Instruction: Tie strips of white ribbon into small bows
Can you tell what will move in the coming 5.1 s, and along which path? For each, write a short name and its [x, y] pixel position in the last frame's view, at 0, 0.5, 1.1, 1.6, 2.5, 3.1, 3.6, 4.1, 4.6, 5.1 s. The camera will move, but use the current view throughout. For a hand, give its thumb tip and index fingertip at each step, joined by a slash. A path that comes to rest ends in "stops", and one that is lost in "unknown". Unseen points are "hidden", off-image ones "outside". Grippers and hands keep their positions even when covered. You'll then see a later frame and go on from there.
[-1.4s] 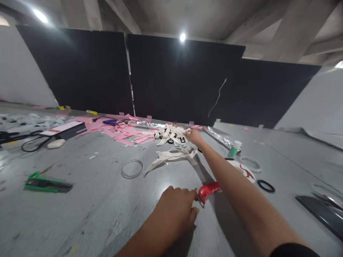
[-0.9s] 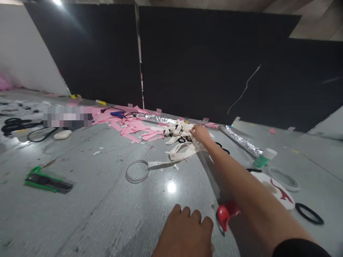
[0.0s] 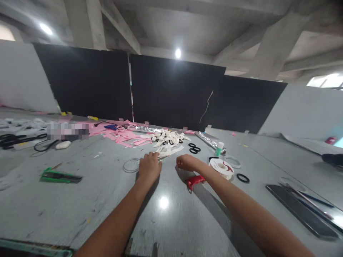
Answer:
white ribbon strip: [162, 158] [167, 158] [174, 158] [179, 164] [179, 166] [179, 172] [179, 159] [176, 190] [170, 208] [173, 197]
left hand: [160, 162]/[159, 156] [176, 169]/[178, 169] [160, 156]/[159, 157] [174, 164]/[176, 165] [173, 167]/[168, 174] [173, 167]/[170, 174] [169, 159]/[168, 166] [164, 184]/[162, 196] [172, 203]/[171, 207] [173, 206]/[172, 201]
right hand: [179, 166]/[178, 166] [177, 172]/[170, 165] [193, 164]/[194, 164] [185, 167]/[185, 166] [192, 162]/[194, 172] [192, 174]/[194, 179] [195, 162]/[193, 168] [196, 190]/[190, 200] [185, 202]/[182, 213] [184, 204]/[184, 211]

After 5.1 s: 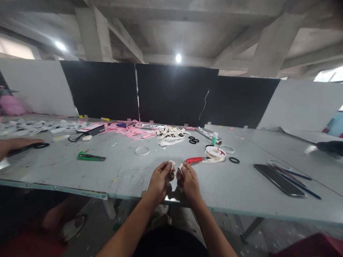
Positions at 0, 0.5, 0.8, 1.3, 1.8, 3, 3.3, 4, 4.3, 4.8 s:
white ribbon strip: [174, 167] [174, 169] [172, 167] [171, 172] [173, 181] [171, 175] [170, 177] [169, 171] [170, 171] [167, 171]
left hand: [173, 164]/[173, 165] [170, 164]/[169, 163] [172, 167]/[171, 164] [170, 175]/[170, 165] [169, 179]/[173, 179] [170, 177]/[169, 175] [169, 174]/[168, 175] [164, 170]/[162, 173] [165, 171]/[163, 173] [159, 167]/[158, 170]
right hand: [181, 165]/[181, 171] [178, 167]/[184, 166] [175, 169]/[176, 162] [174, 170]/[171, 171] [171, 170]/[170, 174] [177, 170]/[171, 177] [174, 171]/[169, 177] [171, 177]/[174, 171] [175, 171]/[176, 172] [174, 173]/[177, 170]

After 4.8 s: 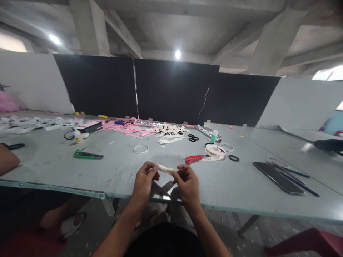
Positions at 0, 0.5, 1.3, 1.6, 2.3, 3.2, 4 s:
white ribbon strip: [167, 170] [164, 174] [166, 174] [168, 170] [170, 166] [169, 175] [166, 181]
left hand: [158, 165]/[157, 168] [162, 168]/[160, 171] [164, 169]/[163, 173] [162, 167]/[161, 172] [164, 168]/[163, 174] [164, 169]/[162, 165] [165, 169]/[162, 175]
right hand: [174, 171]/[177, 168] [166, 176]/[165, 172] [171, 174]/[169, 169] [170, 174]/[170, 169] [170, 170]/[170, 172] [174, 169]/[173, 168] [168, 173]/[168, 175]

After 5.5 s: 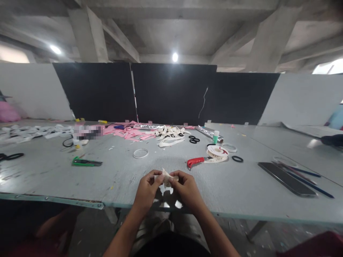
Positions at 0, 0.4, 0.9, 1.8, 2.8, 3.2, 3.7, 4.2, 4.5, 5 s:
white ribbon strip: [167, 177] [167, 178] [162, 180] [166, 178] [166, 182] [166, 180] [166, 180] [167, 186] [167, 185] [170, 181]
left hand: [164, 175]/[164, 176] [165, 177]/[163, 175] [156, 170]/[156, 174] [166, 178]/[164, 180] [164, 177]/[161, 180] [165, 179]/[163, 178] [166, 178]/[166, 179] [166, 179]/[167, 180] [166, 179]/[167, 181] [165, 178]/[170, 174]

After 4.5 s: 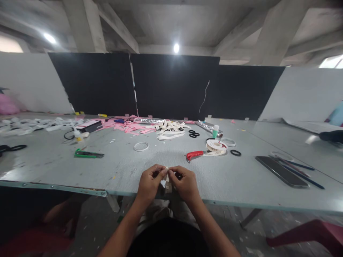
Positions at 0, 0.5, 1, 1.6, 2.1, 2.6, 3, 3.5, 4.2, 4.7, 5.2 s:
white ribbon strip: [167, 176] [170, 172] [171, 151] [177, 137] [174, 140] [171, 137] [173, 141] [173, 143] [172, 144] [171, 144] [173, 141]
left hand: [167, 169]/[167, 171] [165, 169]/[171, 165] [165, 153]/[173, 149] [177, 136]/[179, 133] [174, 136]/[176, 135] [169, 133]/[170, 134] [173, 135]/[176, 138] [173, 136]/[176, 141] [173, 136]/[176, 142] [172, 135]/[175, 139] [174, 137]/[174, 136]
right hand: [170, 171]/[166, 171] [171, 165]/[169, 166] [174, 146]/[173, 148] [179, 133]/[178, 133] [175, 138]/[173, 138] [173, 138]/[173, 136] [174, 136]/[172, 137] [174, 137]/[174, 140] [175, 140]/[175, 142] [175, 140]/[176, 142] [176, 137]/[176, 140]

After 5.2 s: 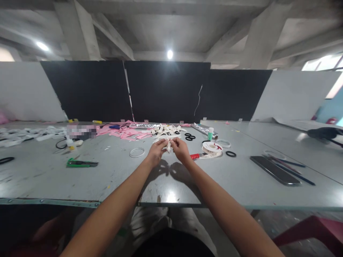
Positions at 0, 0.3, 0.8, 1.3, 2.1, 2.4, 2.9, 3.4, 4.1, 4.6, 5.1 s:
left hand: [169, 141]/[169, 140] [166, 140]/[167, 137] [168, 140]/[167, 139] [169, 145]/[172, 145] [167, 144]/[170, 145] [167, 143]/[168, 145] [169, 141]/[167, 136] [169, 141]/[166, 135] [164, 138]/[161, 136] [171, 142]/[167, 139] [169, 140]/[167, 138]
right hand: [171, 142]/[172, 145] [166, 145]/[168, 139] [168, 144]/[168, 141] [171, 144]/[169, 141] [170, 144]/[170, 143] [171, 142]/[170, 140] [170, 143]/[168, 142] [171, 139]/[172, 141] [167, 144]/[165, 141] [169, 141]/[170, 143] [172, 139]/[173, 143]

